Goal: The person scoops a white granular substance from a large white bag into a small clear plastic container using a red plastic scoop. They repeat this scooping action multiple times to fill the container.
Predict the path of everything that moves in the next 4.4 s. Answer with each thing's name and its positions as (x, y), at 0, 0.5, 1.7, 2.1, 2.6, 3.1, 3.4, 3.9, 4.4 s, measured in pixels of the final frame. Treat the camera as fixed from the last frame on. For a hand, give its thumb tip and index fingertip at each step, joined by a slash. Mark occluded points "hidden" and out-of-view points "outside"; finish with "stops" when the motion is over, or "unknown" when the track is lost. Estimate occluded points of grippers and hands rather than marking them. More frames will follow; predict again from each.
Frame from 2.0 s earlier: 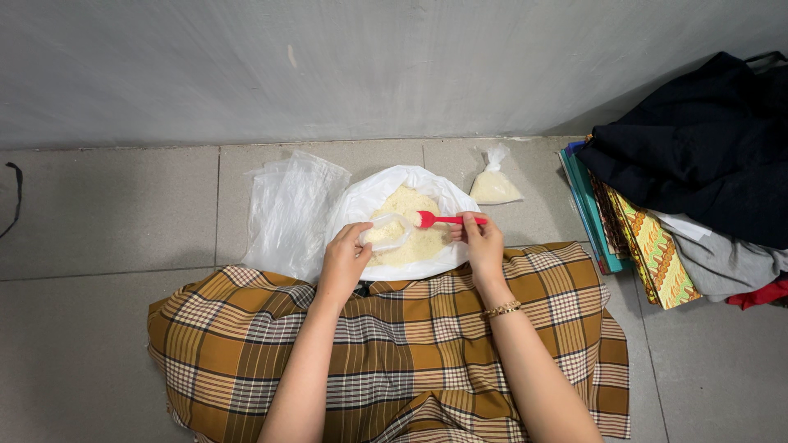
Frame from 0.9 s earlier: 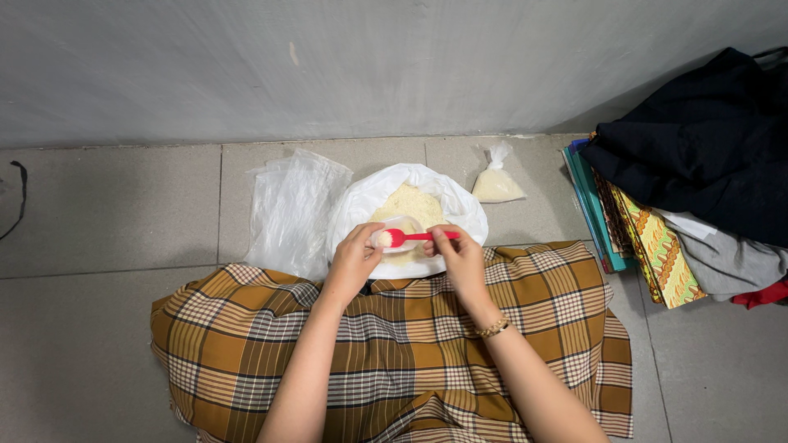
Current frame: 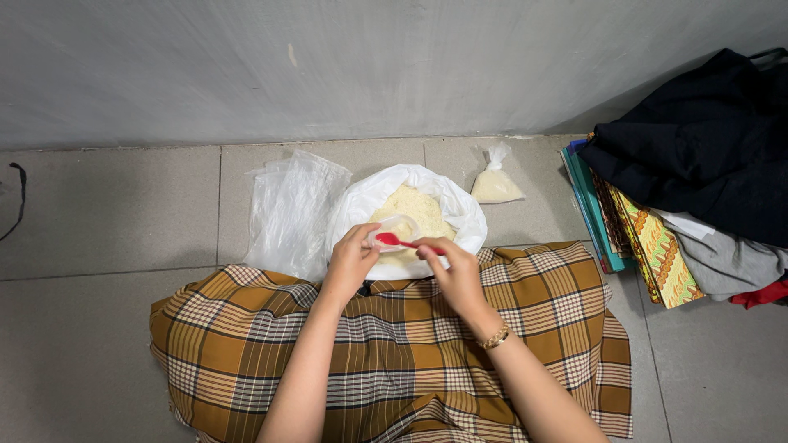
red plastic spoon: (408, 245) (460, 219) (452, 216) (441, 228) (421, 235) (451, 221) (454, 211) (439, 212) (445, 212)
right hand: (423, 251)/(419, 242) (485, 216)/(475, 217) (481, 213)/(469, 214) (469, 223)/(457, 224) (435, 241)/(431, 236) (479, 218)/(468, 219) (479, 210)/(469, 210) (454, 213)/(447, 211) (470, 210)/(460, 211)

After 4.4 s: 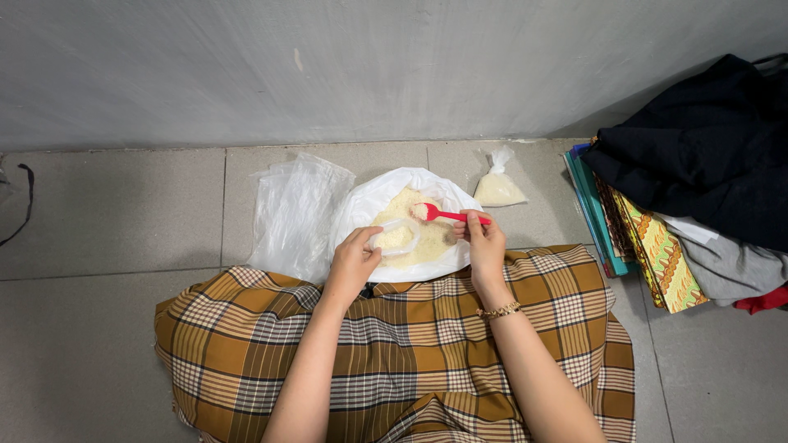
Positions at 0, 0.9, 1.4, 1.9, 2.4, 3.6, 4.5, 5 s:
red plastic spoon: (448, 215) (425, 235) (419, 240) (420, 239) (429, 235) (448, 223) (434, 235) (417, 244)
right hand: (473, 213)/(463, 214) (448, 230)/(439, 231) (432, 246)/(428, 238) (442, 234)/(434, 234) (454, 231)/(444, 231) (470, 218)/(461, 221) (453, 233)/(447, 232) (425, 252)/(423, 243)

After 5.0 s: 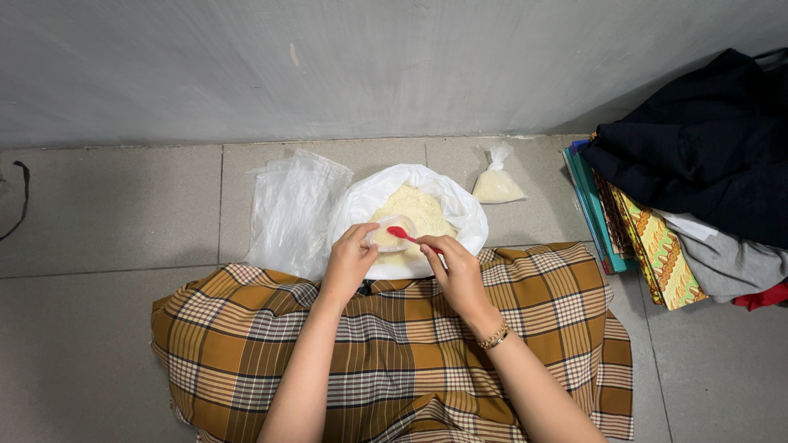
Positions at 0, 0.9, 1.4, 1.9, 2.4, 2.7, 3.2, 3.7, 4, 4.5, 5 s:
red plastic spoon: (415, 241) (419, 236) (436, 228) (447, 209) (442, 205) (448, 211) (428, 229) (406, 240) (405, 243) (419, 239) (405, 244)
right hand: (422, 249)/(421, 240) (428, 244)/(427, 236) (456, 226)/(450, 224) (465, 206)/(460, 207) (465, 201)/(455, 202) (476, 207)/(465, 209) (454, 222)/(443, 225) (420, 239)/(415, 237) (416, 249)/(413, 241) (428, 243)/(426, 238) (410, 256)/(409, 244)

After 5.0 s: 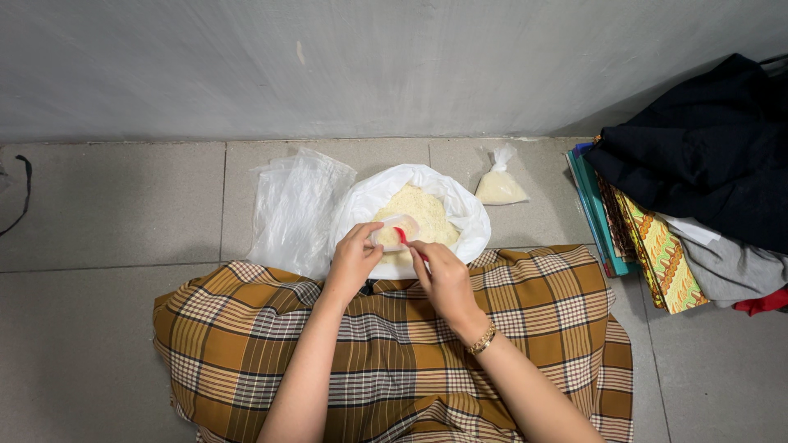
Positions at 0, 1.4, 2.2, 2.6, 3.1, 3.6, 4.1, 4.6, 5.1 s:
red plastic spoon: (409, 244) (409, 243) (431, 233) (469, 236) (448, 241) (461, 235) (441, 229) (432, 234) (427, 235)
right hand: (413, 255)/(412, 244) (420, 252)/(418, 244) (458, 229)/(448, 230) (491, 226)/(483, 230) (463, 229)/(457, 235) (489, 224)/(478, 230) (466, 224)/(456, 225) (446, 241)/(443, 234) (440, 239)/(437, 233)

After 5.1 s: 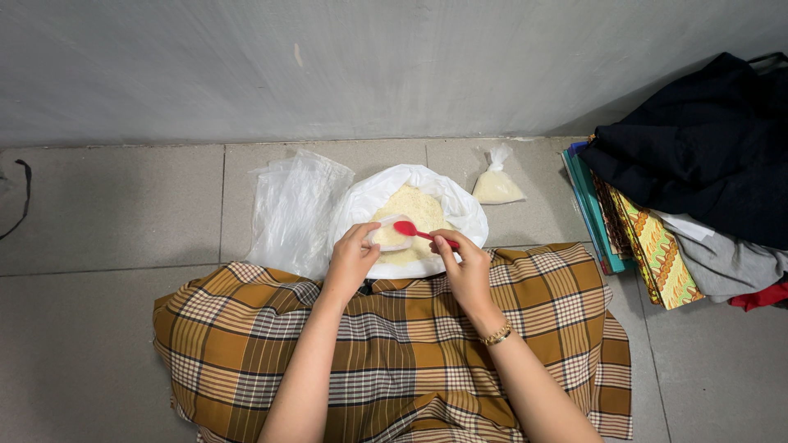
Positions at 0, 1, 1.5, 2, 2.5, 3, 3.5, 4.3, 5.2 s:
red plastic spoon: (425, 235) (460, 229) (450, 232) (462, 223) (428, 229) (411, 233) (418, 231) (417, 235) (430, 238)
right hand: (438, 238)/(435, 233) (478, 222)/(472, 225) (470, 222)/(462, 227) (492, 216)/(480, 220) (454, 224)/(444, 226) (424, 240)/(421, 234) (444, 226)/(433, 228) (437, 229)/(430, 231) (446, 234)/(442, 235)

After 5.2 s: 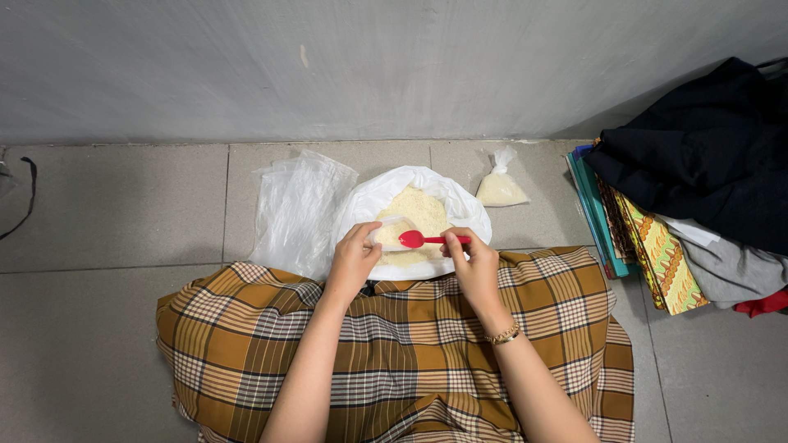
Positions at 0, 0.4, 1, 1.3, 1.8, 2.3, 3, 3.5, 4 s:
red plastic spoon: (433, 240) (463, 230) (452, 241) (460, 237) (445, 233) (410, 239) (414, 239) (417, 235) (420, 239)
right hand: (449, 237)/(446, 237) (483, 226)/(477, 226) (466, 230)/(462, 236) (483, 227)/(476, 231) (473, 225)/(462, 229) (429, 236)/(422, 235) (437, 235)/(428, 236) (442, 232)/(431, 232) (443, 235)/(434, 234)

